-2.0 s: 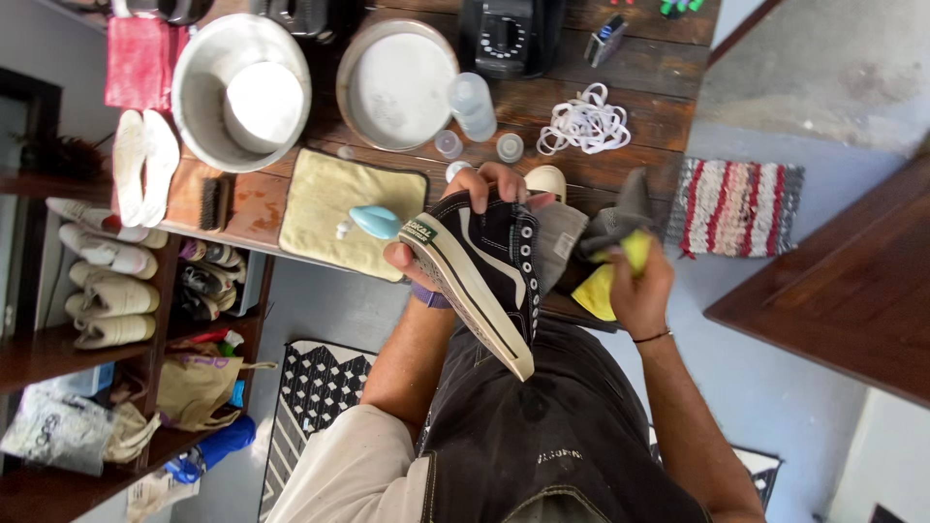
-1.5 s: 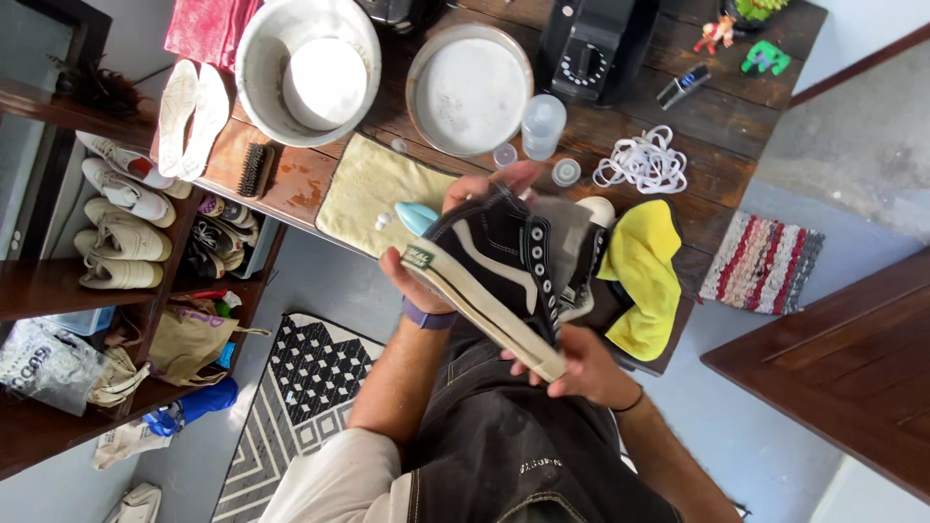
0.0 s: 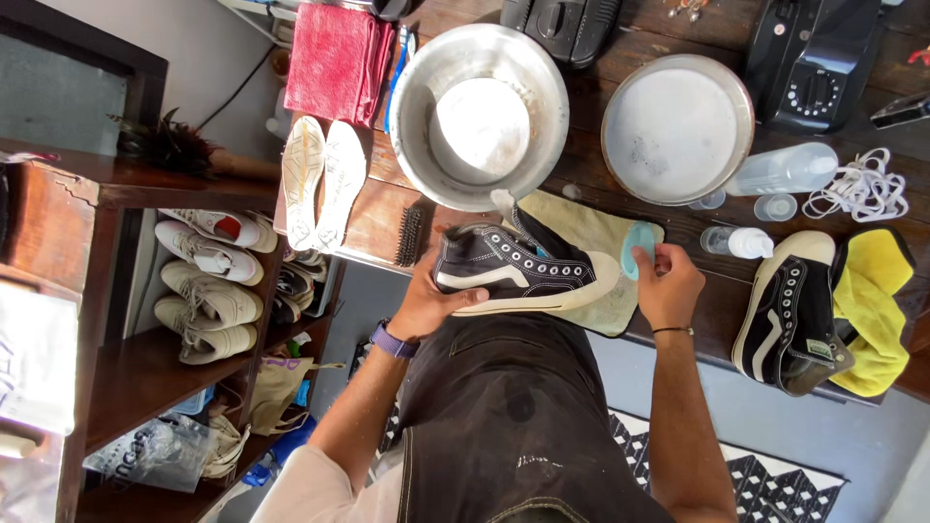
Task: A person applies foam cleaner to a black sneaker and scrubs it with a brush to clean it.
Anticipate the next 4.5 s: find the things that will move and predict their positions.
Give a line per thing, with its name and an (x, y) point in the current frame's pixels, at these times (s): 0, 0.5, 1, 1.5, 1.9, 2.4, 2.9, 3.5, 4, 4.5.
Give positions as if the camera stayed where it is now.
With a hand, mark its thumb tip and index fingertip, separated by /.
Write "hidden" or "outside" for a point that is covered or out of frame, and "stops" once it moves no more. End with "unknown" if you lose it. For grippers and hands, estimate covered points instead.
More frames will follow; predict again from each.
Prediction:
black high-top sneaker: (520, 272) (550, 296) (540, 294) (558, 315) (577, 321) (660, 349) (535, 316) (316, 299) (237, 334) (500, 245)
blue shoe tree: hidden hidden hidden (591, 299) (658, 276) (871, 330) (756, 318) (324, 217) (350, 152) (366, 149)
left hand: (491, 293)/(478, 243) (533, 295)/(519, 282) (560, 306)/(544, 278) (547, 333)/(540, 288) (553, 316)/(545, 300) (647, 370)/(635, 331) (501, 318)/(471, 350) (278, 313)/(275, 321) (173, 349)/(177, 346) (433, 274)/(439, 255)
right hand: (631, 251)/(652, 253) (586, 264)/(585, 259) (559, 282)/(591, 296) (622, 306)/(641, 316) (663, 275)/(643, 286) (924, 351)/(853, 331) (776, 334)/(768, 320) (331, 239)/(306, 264) (342, 196)/(336, 200) (518, 259)/(539, 222)

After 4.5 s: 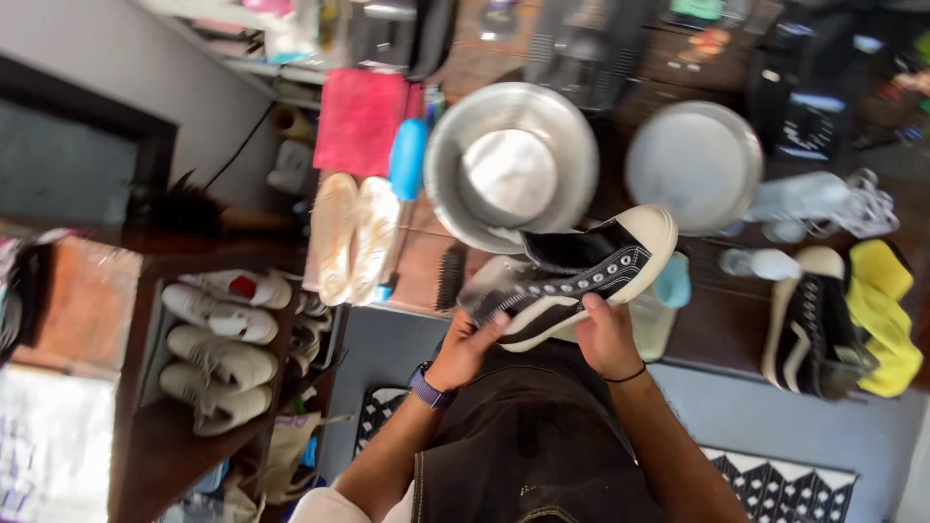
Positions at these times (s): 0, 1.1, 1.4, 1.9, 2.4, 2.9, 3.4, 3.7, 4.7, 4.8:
black high-top sneaker: (564, 282) (719, 327) (659, 324) (622, 301) (624, 311) (676, 314) (705, 311) (703, 311) (658, 292) (653, 284)
foam pump bottle: (760, 263) (760, 263) (760, 263) (748, 273) (772, 292) (749, 329) (765, 328) (755, 329) (725, 373) (727, 370)
left hand: (508, 315)/(511, 295) (703, 366)/(709, 352) (634, 343)/(648, 332) (609, 319)/(619, 295) (609, 332)/(616, 310) (663, 369)/(678, 320) (705, 393)/(711, 330) (702, 392)/(712, 331) (646, 335)/(658, 303) (636, 315)/(650, 301)
right hand: (577, 293)/(590, 256) (755, 306)/(719, 305) (737, 283)/(746, 302) (733, 274)/(774, 279) (772, 293)/(788, 284) (751, 351)/(795, 290) (767, 343)/(791, 290) (759, 349)/(783, 302) (731, 393)/(751, 347) (733, 390)/(759, 341)

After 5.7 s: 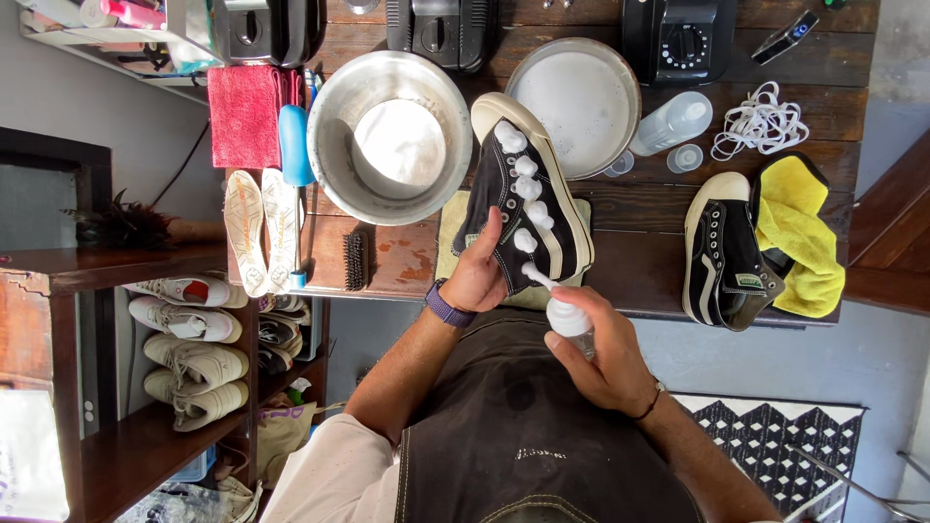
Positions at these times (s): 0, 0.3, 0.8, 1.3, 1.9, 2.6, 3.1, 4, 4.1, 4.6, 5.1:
black high-top sneaker: (526, 196) (530, 196) (527, 199) (537, 204) (453, 272) (236, 359) (195, 302) (279, 270) (275, 280) (259, 296) (206, 292)
foam pump bottle: (571, 320) (602, 293) (592, 319) (618, 306) (618, 243) stops
wooden scrub brush: (356, 259) (356, 259) (356, 259) (356, 259) (356, 259) (330, 265) (351, 246) stops
deep metal bowl: (389, 138) (389, 138) (389, 138) (389, 138) (389, 138) (389, 138) (389, 138) (389, 138) (380, 138) (408, 153) (371, 137)
left hand: (494, 200)/(550, 199) (497, 200)/(553, 204) (483, 187)/(541, 189) (486, 193)/(544, 191) (393, 279)/(453, 274) (189, 386)/(232, 360) (154, 309)/(198, 301) (222, 265)/(266, 269) (220, 275)/(270, 276) (212, 306)/(258, 297) (163, 297)/(204, 293)
right hand: (548, 336)/(557, 288) (585, 302)/(606, 248) (570, 337)/(586, 292) (615, 343)/(647, 259) (638, 253)/(689, 220) (347, 286)/(327, 269) (360, 262)/(370, 239) (379, 224)/(391, 226) (391, 189)/(413, 200) (433, 201)/(448, 195) (413, 182)/(426, 186)

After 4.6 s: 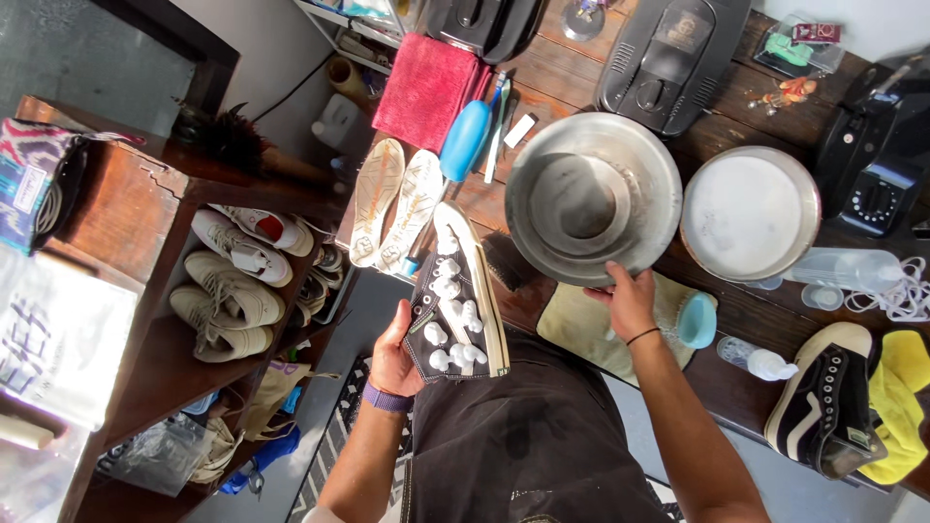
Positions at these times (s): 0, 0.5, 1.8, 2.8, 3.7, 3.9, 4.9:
black high-top sneaker: (455, 302) (405, 279) (633, 344) (664, 358) (666, 341) (697, 354) (705, 400)
wooden scrub brush: (506, 261) (506, 261) (772, 258) (736, 217) (804, 243) (859, 259) (755, 451)
deep metal bowl: (593, 199) (567, 172) (581, 181) stops
left hand: (403, 295)/(456, 304) (359, 267)/(403, 279) (584, 309)/(637, 327) (616, 328)/(668, 358) (626, 310)/(673, 342) (656, 324)/(705, 352) (741, 348)/(724, 379)
right hand: (606, 256)/(618, 254) (586, 228)/(591, 235) (770, 261)/(775, 242) (732, 232)/(767, 204) (776, 241)/(820, 231) (833, 250)/(887, 242) (720, 508)/(719, 431)

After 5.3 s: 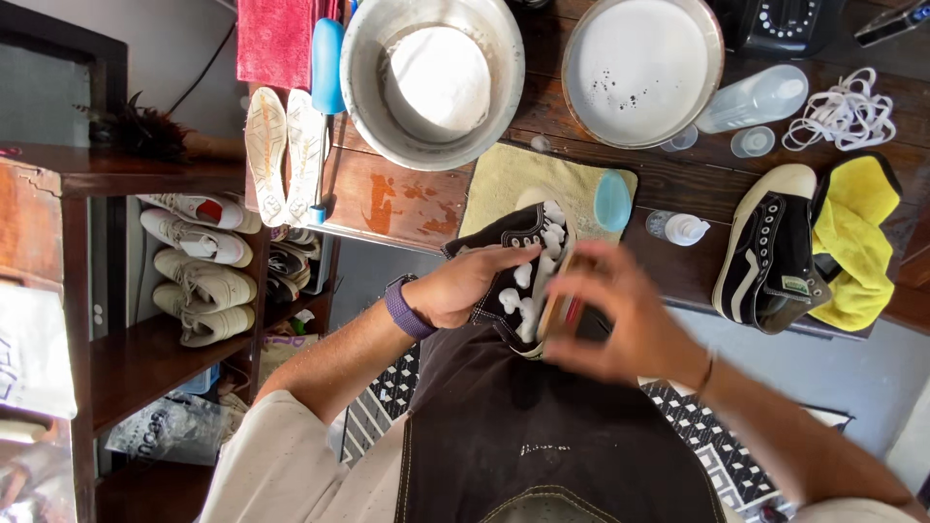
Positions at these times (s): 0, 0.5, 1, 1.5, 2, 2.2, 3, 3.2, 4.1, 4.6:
black high-top sneaker: (523, 272) (511, 277) (518, 273) (523, 268) (526, 250) (518, 246) (518, 248) (514, 249) stops
wooden scrub brush: (567, 305) (561, 307) (566, 292) (574, 279) (577, 265) (558, 283) (557, 274) (545, 284) (515, 318) (511, 314)
left hand: (549, 241)/(543, 271) (540, 232)/(555, 267) (533, 233)/(554, 255) (542, 223)/(572, 235) (537, 243)/(552, 246) (549, 232)/(559, 250) (531, 221)/(570, 234) (529, 220)/(566, 244) (499, 185)/(538, 195) (490, 183)/(550, 206)
right hand: (541, 355)/(546, 290) (543, 362)/(545, 295) (540, 327)/(549, 264) (551, 315)/(559, 259) (558, 300)/(570, 240) (538, 325)/(547, 260) (537, 314)/(552, 256) (532, 327)/(546, 259) (504, 386)/(506, 309) (496, 377)/(501, 305)

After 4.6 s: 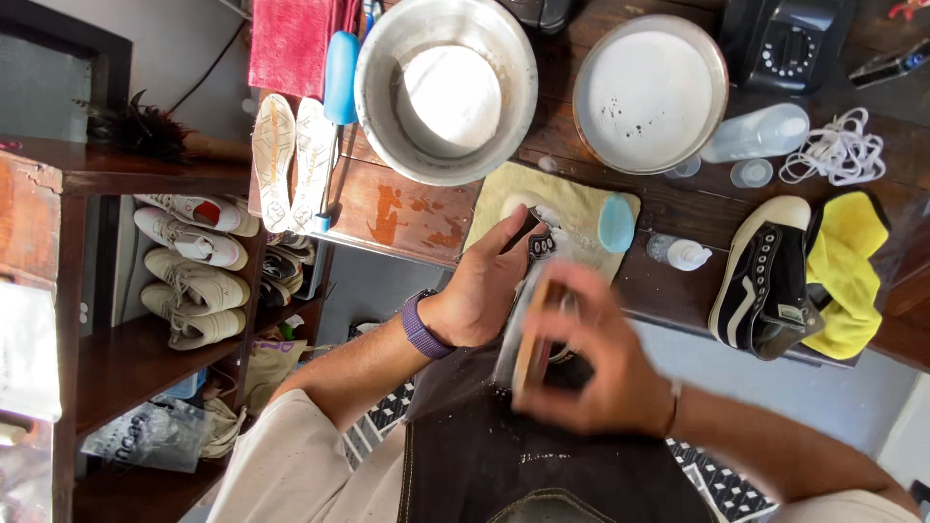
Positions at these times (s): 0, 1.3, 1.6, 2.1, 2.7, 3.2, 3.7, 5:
black high-top sneaker: (532, 269) (535, 285) (533, 289) (524, 279) (525, 289) (526, 272) (525, 274) (537, 281)
wooden scrub brush: (535, 337) (562, 256) (558, 255) (539, 305) (550, 272) (532, 330) (545, 348) (587, 286)
left hand: (517, 207)/(570, 229) (514, 230)/(581, 259) (513, 228)/(576, 243) (516, 222)/(566, 266) (510, 236)/(573, 260) (512, 233)/(559, 263) (517, 218)/(552, 238) (505, 275)/(534, 284)
right hand: (518, 400)/(525, 327) (537, 297)/(557, 233) (534, 294)/(555, 229) (515, 350)/(522, 290) (527, 307)/(544, 246) (511, 395)/(511, 322) (523, 418)/(521, 338) (556, 332)/(572, 270)

